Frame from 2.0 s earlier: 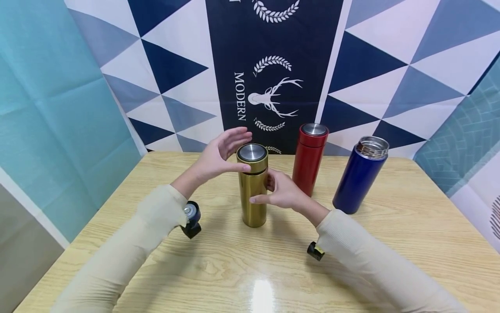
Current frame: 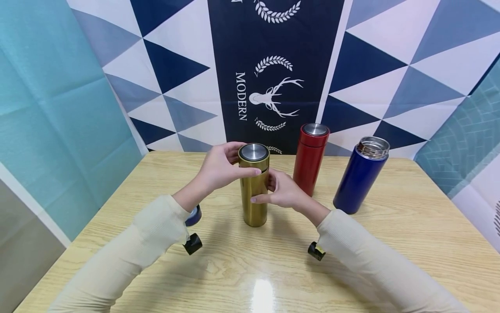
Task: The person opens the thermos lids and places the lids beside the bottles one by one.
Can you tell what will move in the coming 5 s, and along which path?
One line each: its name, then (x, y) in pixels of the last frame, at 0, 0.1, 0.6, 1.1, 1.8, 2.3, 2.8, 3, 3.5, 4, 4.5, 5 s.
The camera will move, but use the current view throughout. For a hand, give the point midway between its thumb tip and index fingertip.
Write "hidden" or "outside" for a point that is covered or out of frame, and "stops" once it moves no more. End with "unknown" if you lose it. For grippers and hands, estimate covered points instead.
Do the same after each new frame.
gold thermos lid with silver top: (254, 156) (254, 156) (253, 156) (254, 156) (254, 156) (253, 156) (253, 156) (253, 156) (253, 156) (254, 149) (227, 135) (198, 167)
gold thermos bottle: (255, 198) (255, 199) (255, 199) (254, 199) (254, 199) (254, 199) (254, 199) (254, 199) (254, 199) (254, 197) (256, 195) (288, 194)
left hand: (263, 158) (263, 159) (262, 159) (257, 154) (262, 158) (262, 158) (263, 158) (263, 158) (260, 158) (259, 152) (233, 138) (206, 167)
right hand: (260, 185) (260, 186) (260, 185) (260, 185) (260, 186) (260, 186) (260, 186) (261, 186) (260, 187) (260, 187) (263, 188) (295, 186)

